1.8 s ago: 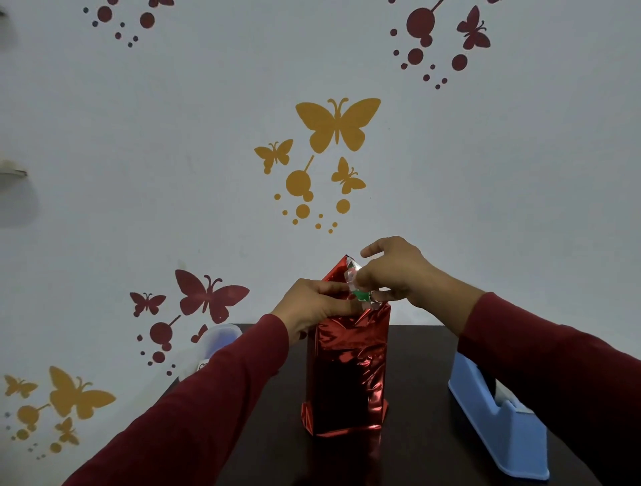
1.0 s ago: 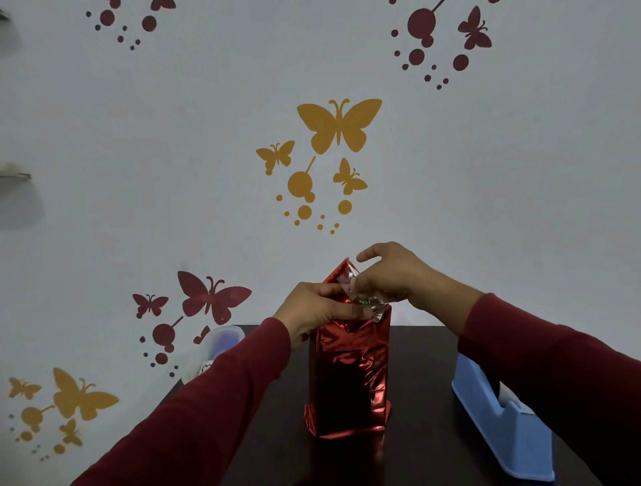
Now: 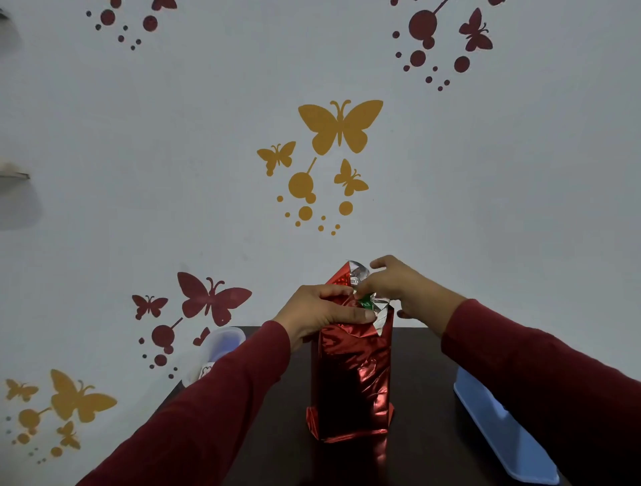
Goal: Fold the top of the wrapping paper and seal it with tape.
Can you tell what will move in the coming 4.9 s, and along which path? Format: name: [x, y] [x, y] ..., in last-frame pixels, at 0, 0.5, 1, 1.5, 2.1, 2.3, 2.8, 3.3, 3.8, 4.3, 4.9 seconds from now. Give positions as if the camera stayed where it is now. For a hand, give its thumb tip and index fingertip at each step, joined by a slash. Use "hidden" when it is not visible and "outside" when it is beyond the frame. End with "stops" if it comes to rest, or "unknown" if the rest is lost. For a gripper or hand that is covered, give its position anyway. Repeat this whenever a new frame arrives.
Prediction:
box wrapped in red foil paper: [353, 363] [354, 362] [356, 365] [357, 365] [375, 370] [373, 367] [374, 364] [411, 369] stops
left hand: [372, 321]/[360, 296] [370, 323]/[359, 295] [373, 326]/[364, 295] [372, 326]/[364, 295] [398, 319]/[374, 291] [389, 301]/[379, 300] [383, 259]/[370, 239] [487, 323]/[497, 318] [545, 451]/[514, 358] [536, 467]/[514, 355] [516, 482]/[518, 358]
right hand: [353, 296]/[368, 266] [355, 307]/[356, 290] [355, 307]/[358, 289] [352, 301]/[361, 295] [407, 317]/[392, 295] [388, 340]/[378, 295] [381, 327]/[372, 288] [475, 330]/[461, 325] [519, 407]/[528, 416] [526, 409]/[525, 415] [545, 445]/[543, 455]

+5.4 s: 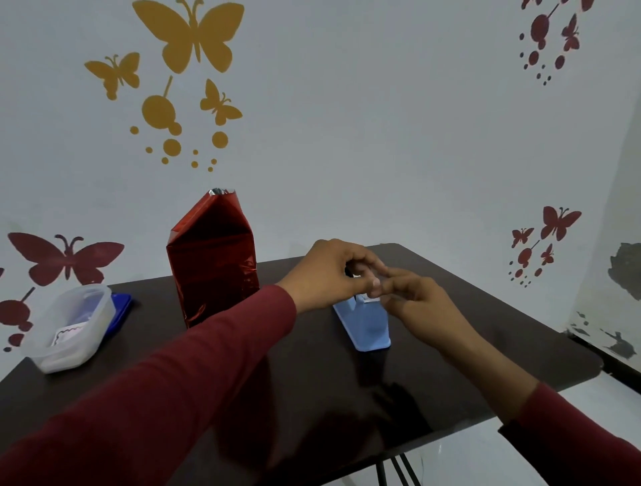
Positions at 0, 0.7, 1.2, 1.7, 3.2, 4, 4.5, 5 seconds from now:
box wrapped in red foil paper: [213, 263] [213, 263] [213, 263] [182, 277] [195, 278] [193, 282] stops
piece of clear tape: [378, 287] [338, 281] [277, 259] [271, 219] hidden hidden hidden hidden
left hand: [372, 281]/[383, 269] [337, 276]/[338, 248] [272, 250]/[269, 217] [232, 217]/[220, 170] [217, 200]/[216, 197] [192, 220]/[193, 212] [215, 217]/[218, 218] [214, 237]/[212, 223]
right hand: [382, 297]/[365, 297] [359, 297]/[332, 277] [285, 254]/[283, 225] [268, 214]/[298, 194] [235, 223]/[258, 209] [216, 222]/[248, 209] [224, 227]/[253, 209] [219, 230]/[248, 204]

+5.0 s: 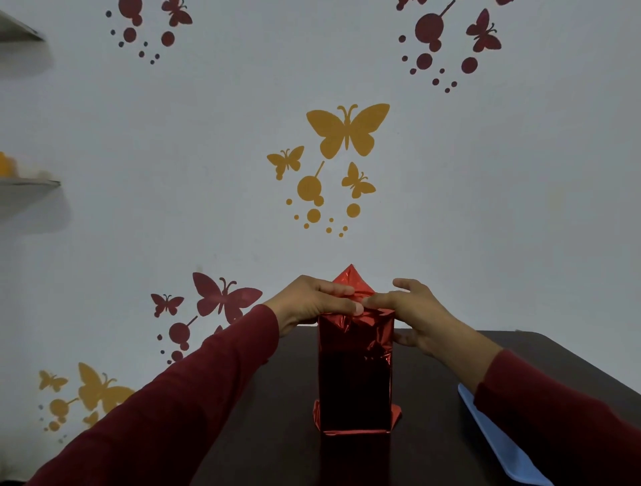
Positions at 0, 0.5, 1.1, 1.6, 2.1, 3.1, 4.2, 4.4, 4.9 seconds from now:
box wrapped in red foil paper: [356, 359] [357, 360] [356, 360] [357, 362] [356, 362] [355, 363] [355, 363] [353, 363] [346, 370]
piece of clear tape: hidden hidden hidden hidden [377, 280] [345, 291] [358, 296] [352, 296] hidden
left hand: [361, 309]/[356, 293] [343, 296]/[342, 276] [350, 290]/[354, 287] [358, 303]/[355, 292] [362, 316]/[354, 295] [359, 316]/[353, 298] [356, 308]/[352, 286] [348, 301]/[331, 279] [324, 299]/[325, 298]
right hand: [364, 302]/[387, 277] [366, 298]/[387, 283] [366, 299]/[388, 282] [364, 295]/[391, 279] [373, 278]/[397, 266] [345, 296]/[334, 273] [356, 305]/[362, 277] [351, 302]/[359, 293] [326, 302]/[341, 314]

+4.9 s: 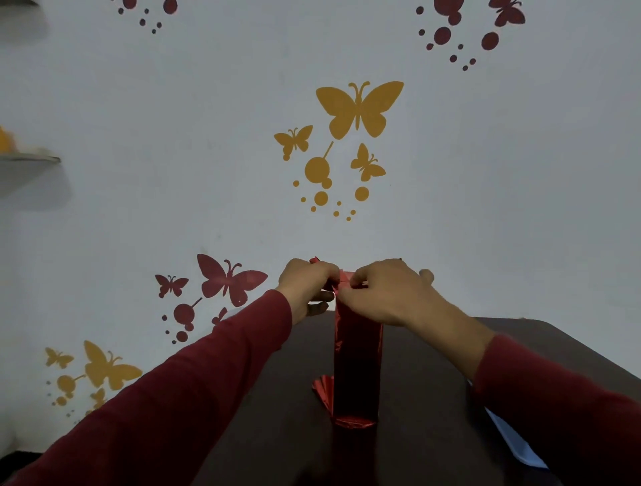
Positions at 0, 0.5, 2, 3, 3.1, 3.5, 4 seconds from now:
box wrapped in red foil paper: [357, 353] [364, 351] [376, 344] stops
left hand: [336, 281]/[336, 281] [355, 305]/[362, 250] [493, 348]/[492, 341] [554, 434]/[530, 345] [553, 444]/[534, 348] [551, 448]/[526, 347] [544, 471]/[528, 351]
right hand: [339, 284]/[353, 297] [364, 309]/[363, 266] [509, 325]/[496, 321] [529, 386]/[525, 391] [534, 396]/[528, 395] [538, 412]/[536, 391] [543, 421]/[546, 439]

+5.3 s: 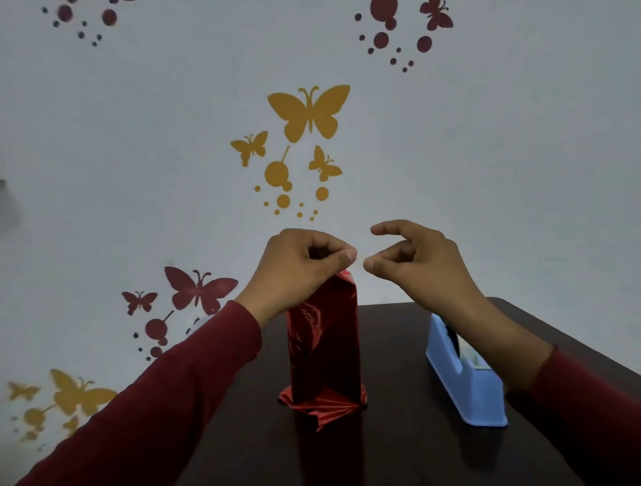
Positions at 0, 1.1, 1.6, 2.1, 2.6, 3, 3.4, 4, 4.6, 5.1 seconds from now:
piece of clear tape: [360, 261] [339, 261] [328, 276] hidden hidden hidden hidden hidden hidden hidden
left hand: [353, 252]/[355, 252] [330, 276]/[323, 265] [317, 283]/[313, 284] [317, 282]/[312, 284] [318, 282]/[313, 283] [318, 282]/[314, 283] [316, 282]/[314, 282] [314, 277]/[307, 282] [316, 275]/[304, 283] [301, 274]/[300, 284]
right hand: [365, 260]/[370, 228] [337, 252]/[368, 241] [333, 284]/[362, 247] [336, 241]/[359, 209] [312, 261]/[306, 216] [317, 269]/[313, 229] [313, 277]/[311, 230] [316, 275]/[309, 228] [334, 278]/[342, 239] [345, 275]/[344, 250]

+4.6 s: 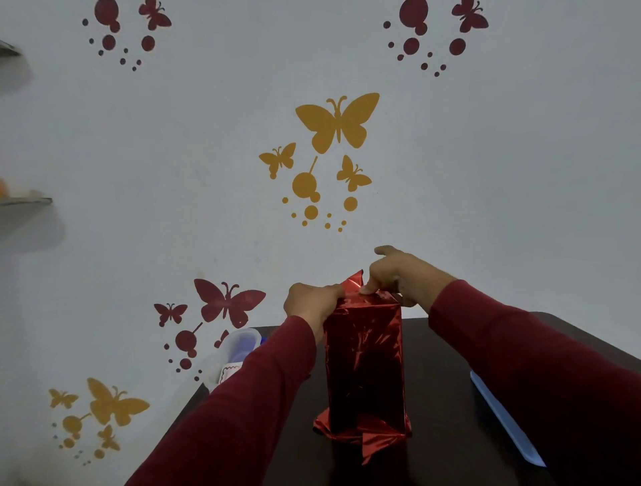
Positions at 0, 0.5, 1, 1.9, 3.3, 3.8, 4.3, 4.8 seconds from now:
box wrapped in red foil paper: [365, 363] [366, 363] [418, 399] [418, 399] [418, 399] [418, 399] [365, 366] [364, 365]
piece of clear tape: hidden hidden hidden hidden [536, 366] [417, 305] [380, 281] [372, 289]
left hand: [352, 291]/[338, 299] [336, 289]/[334, 300] [402, 305]/[404, 294] [567, 428]/[521, 333] [532, 370]/[522, 372] [410, 301]/[405, 309] [363, 286]/[339, 290] [360, 295]/[354, 299]
right hand: [370, 294]/[376, 252] [382, 290]/[380, 264] [470, 310]/[474, 330] [543, 370]/[536, 372] [541, 360]/[525, 364] [425, 305]/[425, 277] [388, 279]/[390, 265] [381, 292]/[385, 275]

